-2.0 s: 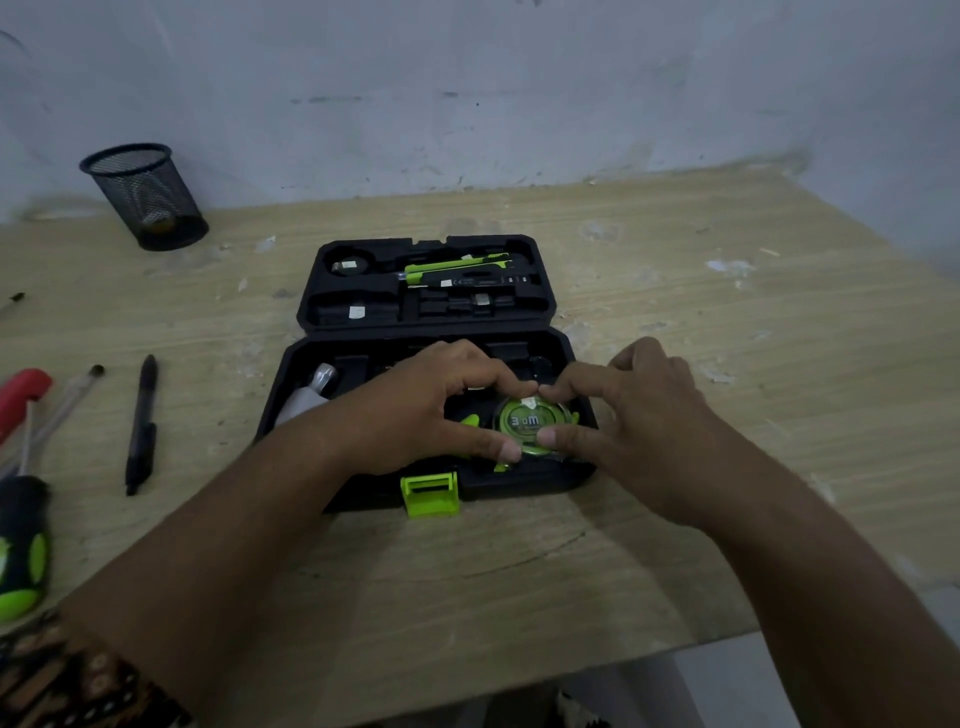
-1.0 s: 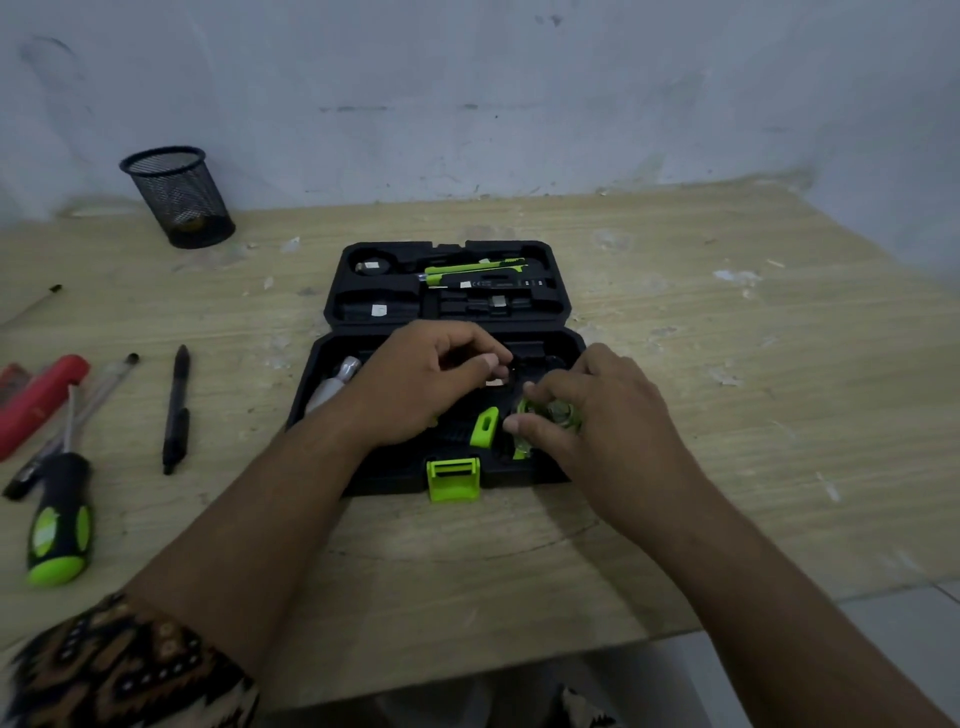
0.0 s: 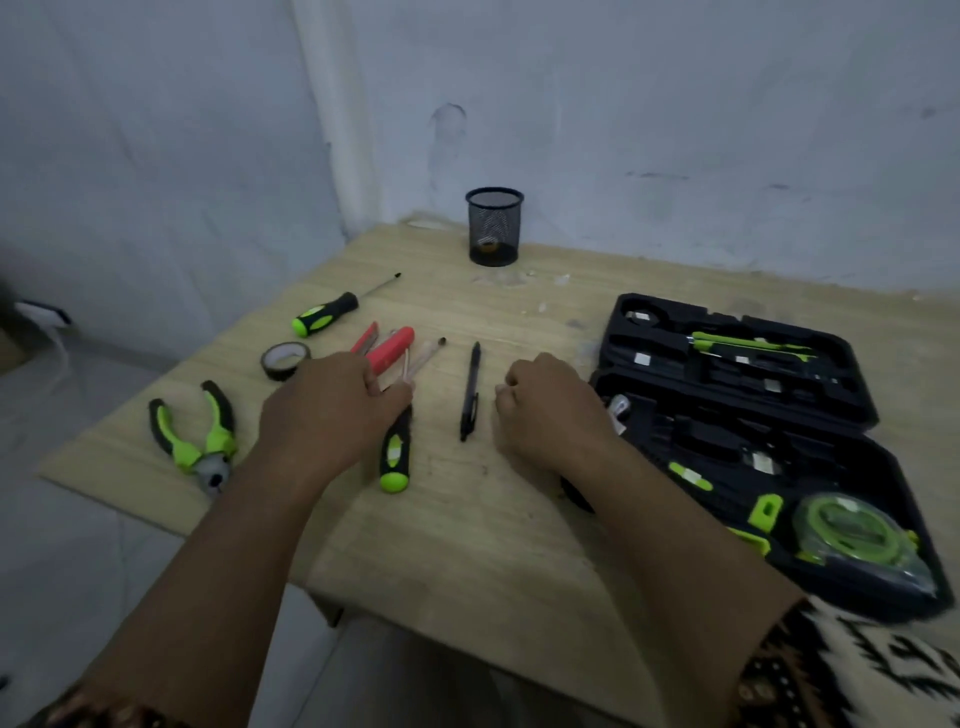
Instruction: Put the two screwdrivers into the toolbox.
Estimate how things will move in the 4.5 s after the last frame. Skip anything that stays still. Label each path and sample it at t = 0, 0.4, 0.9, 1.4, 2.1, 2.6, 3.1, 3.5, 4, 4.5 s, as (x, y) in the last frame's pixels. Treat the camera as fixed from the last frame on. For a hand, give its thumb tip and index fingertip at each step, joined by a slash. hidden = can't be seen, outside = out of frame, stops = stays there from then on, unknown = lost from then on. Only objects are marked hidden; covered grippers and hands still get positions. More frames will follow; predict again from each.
black and green screwdriver: (399, 426) (400, 419) (600, 275) (748, 306) (762, 318) (772, 317) (766, 306) (704, 318) (696, 348) (692, 358)
left hand: (408, 378)/(371, 408) (414, 400)/(377, 429) (612, 257)/(590, 298) (738, 305)/(730, 322) (702, 322)/(717, 328) (669, 317)/(684, 331) (712, 348)/(723, 309) (646, 329)/(667, 305) (641, 347)/(657, 326) (644, 351)/(657, 331)
right hand: (503, 380)/(521, 407) (504, 382)/(517, 409) (618, 335)/(599, 357) (758, 384)/(744, 386) (740, 381)/(729, 369) (732, 384)/(735, 367) (746, 305)/(724, 332) (803, 309)/(794, 308) (773, 360)/(777, 361) (766, 374)/(760, 373)

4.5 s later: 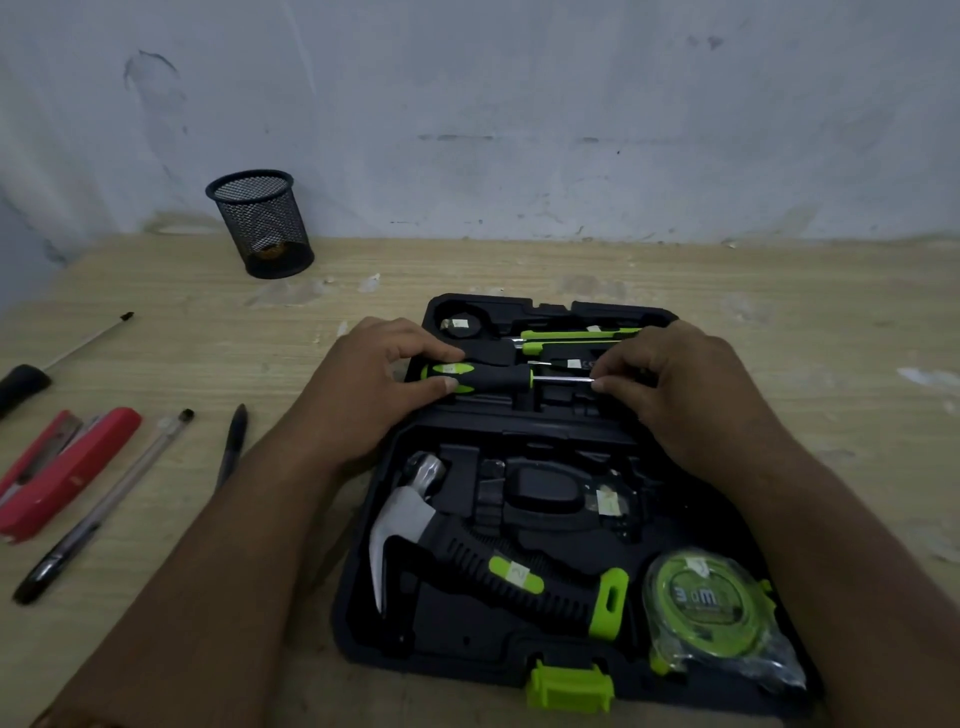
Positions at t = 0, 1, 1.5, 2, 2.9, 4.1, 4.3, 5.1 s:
black and green screwdriver: (26, 381) (26, 381) (26, 381) (26, 381) (24, 376) (656, 303) (649, 315) (663, 341)
left hand: (455, 381)/(466, 353) (463, 378)/(457, 354) (456, 374)/(448, 363) (162, 431)/(163, 454) outside (636, 476)/(608, 407) (626, 494)/(602, 436) (443, 347)/(467, 378)
right hand: (597, 382)/(590, 382) (586, 380)/(598, 400) (577, 395)/(615, 436) (249, 498)/(275, 528) (275, 489)/(289, 524) (677, 315)/(633, 340) (678, 335)/(628, 350) (674, 356)/(639, 358)

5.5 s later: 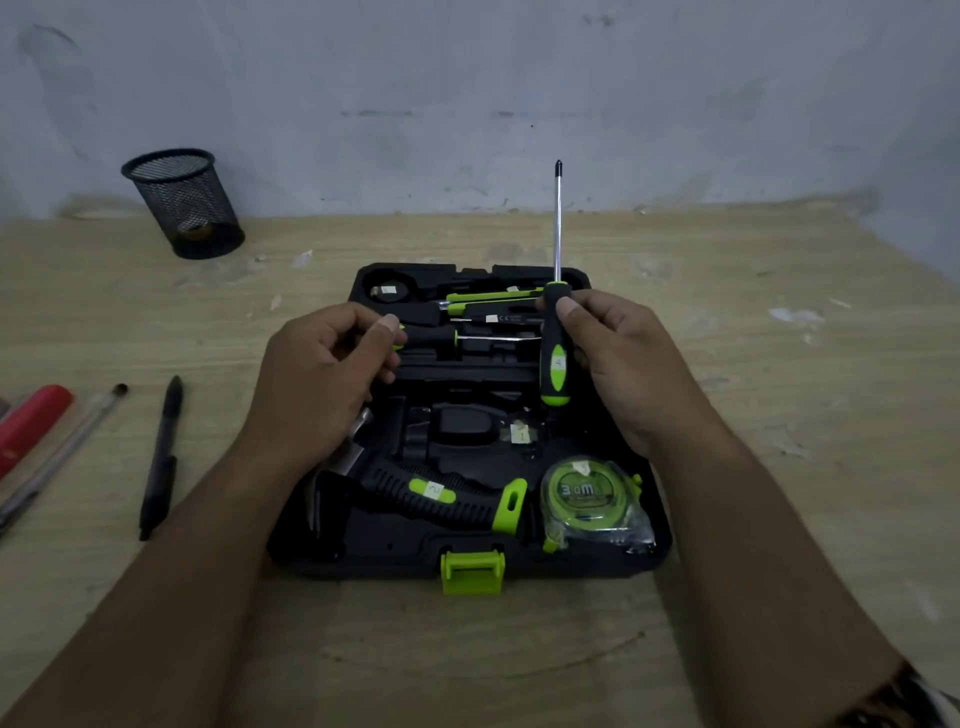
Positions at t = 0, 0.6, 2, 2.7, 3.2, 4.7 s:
black and green screwdriver: (557, 300) (563, 294) (530, 311) (531, 323) (509, 352) (504, 356)
left hand: (387, 317)/(402, 344) (385, 318)/(403, 343) (473, 273)/(461, 291) (469, 319)/(476, 318) (466, 352)/(471, 347) (461, 351)/(456, 349)
right hand: (559, 300)/(530, 311) (576, 290)/(546, 301) (551, 291)/(543, 295) (561, 330)/(554, 310) (527, 350)/(528, 338) (524, 351)/(527, 348)

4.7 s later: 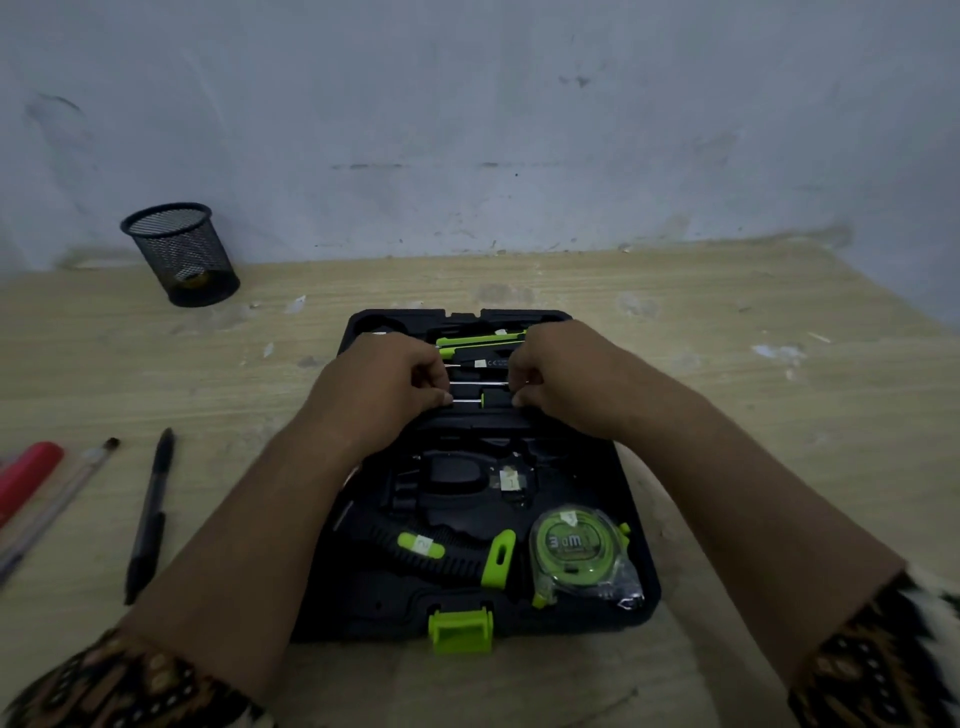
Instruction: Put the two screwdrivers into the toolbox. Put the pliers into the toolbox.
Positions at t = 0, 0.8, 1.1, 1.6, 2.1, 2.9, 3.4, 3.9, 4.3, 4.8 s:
green and black pliers: hidden hidden outside outside outside (165, 421) (335, 369) (397, 313) (469, 343) (576, 389)
left hand: (450, 397)/(445, 396) (440, 392)/(433, 398) (323, 375)/(323, 387) outside outside (52, 369)/(21, 328) (186, 369)/(231, 334) (299, 385)/(382, 388) (417, 378)/(453, 342) (427, 392)/(443, 412)
right hand: (511, 396)/(515, 393) (524, 391)/(535, 408) (390, 378)/(416, 407) (153, 491)/(161, 506) (183, 469)/(184, 499) (104, 487)/(121, 523) (358, 388)/(360, 379) (424, 244)/(415, 272) (493, 266)/(429, 300) (582, 337)/(556, 363)

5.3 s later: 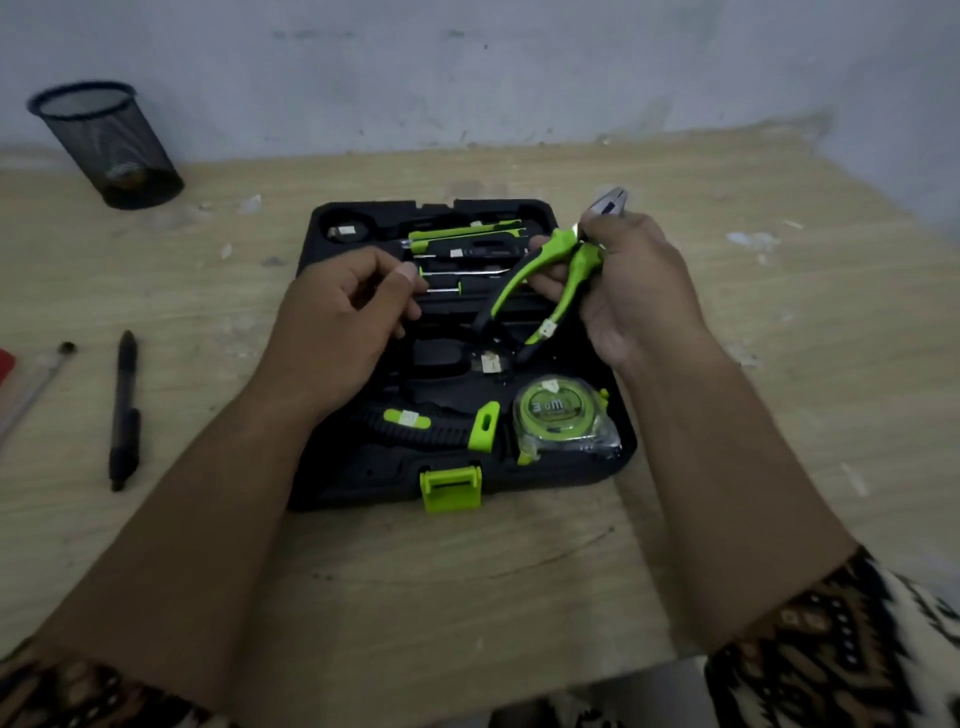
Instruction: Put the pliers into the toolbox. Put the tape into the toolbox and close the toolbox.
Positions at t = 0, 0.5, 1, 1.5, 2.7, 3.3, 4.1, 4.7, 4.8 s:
green and black pliers: (561, 270) (473, 291) (469, 343) (463, 352) stops
black electrical tape roll: outside outside outside outside outside outside (325, 254) (434, 253) (429, 249)
left hand: (408, 266)/(422, 293) (449, 368)/(441, 258) (434, 378)/(438, 302) (429, 374)/(423, 307) outside outside (318, 277)/(331, 276) (405, 277)/(429, 256) (392, 268)/(419, 248)
right hand: (580, 222)/(583, 217) (520, 250)/(530, 232) (469, 366)/(469, 312) (469, 345)/(493, 345) (183, 407)/(217, 375) (185, 427)/(221, 378) (365, 255)/(355, 189) (467, 278)/(459, 247) (467, 272)/(461, 243)

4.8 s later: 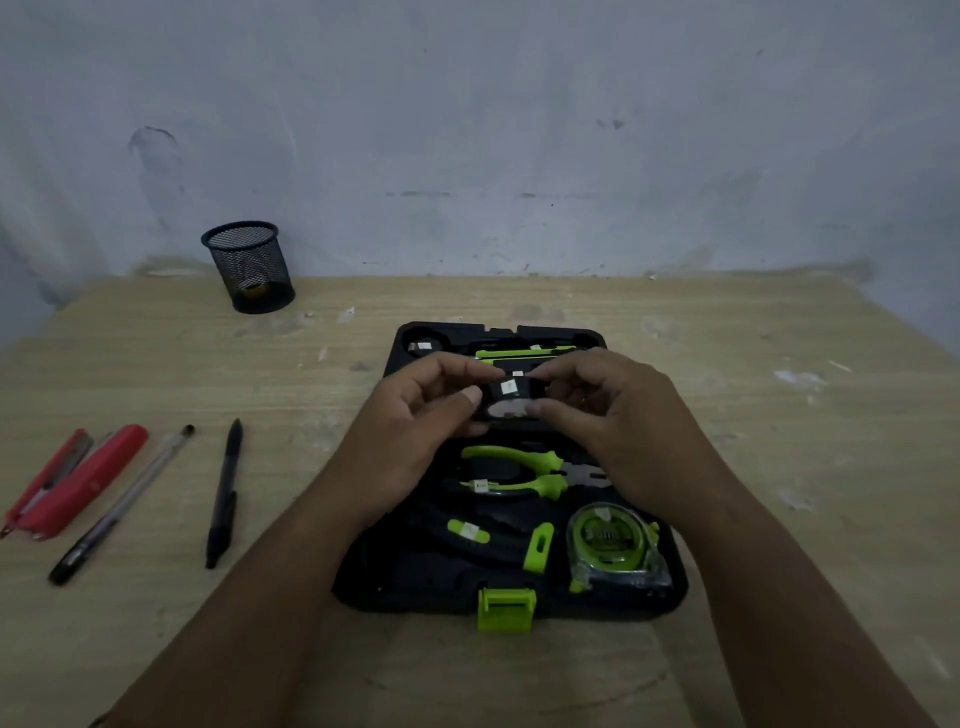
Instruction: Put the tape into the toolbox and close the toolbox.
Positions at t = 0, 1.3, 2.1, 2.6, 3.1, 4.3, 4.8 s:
black electrical tape roll: (510, 395) (398, 331) (403, 344) (403, 344) (403, 344) hidden hidden
black toolbox with green latch: (507, 447) (507, 447) (507, 447) (495, 437) (498, 431) (489, 525) (491, 514)
left hand: (469, 395)/(494, 380) (391, 353)/(392, 344) (398, 357)/(388, 351) (383, 353)/(360, 391) (361, 274)/(365, 271) (355, 590)/(374, 465) (461, 594)/(465, 465)
right hand: (533, 405)/(530, 380) (412, 342)/(423, 332) (520, 321)/(524, 321) (582, 364)/(585, 381) (603, 256)/(598, 244) (581, 566)/(584, 459) (540, 594)/(562, 469)

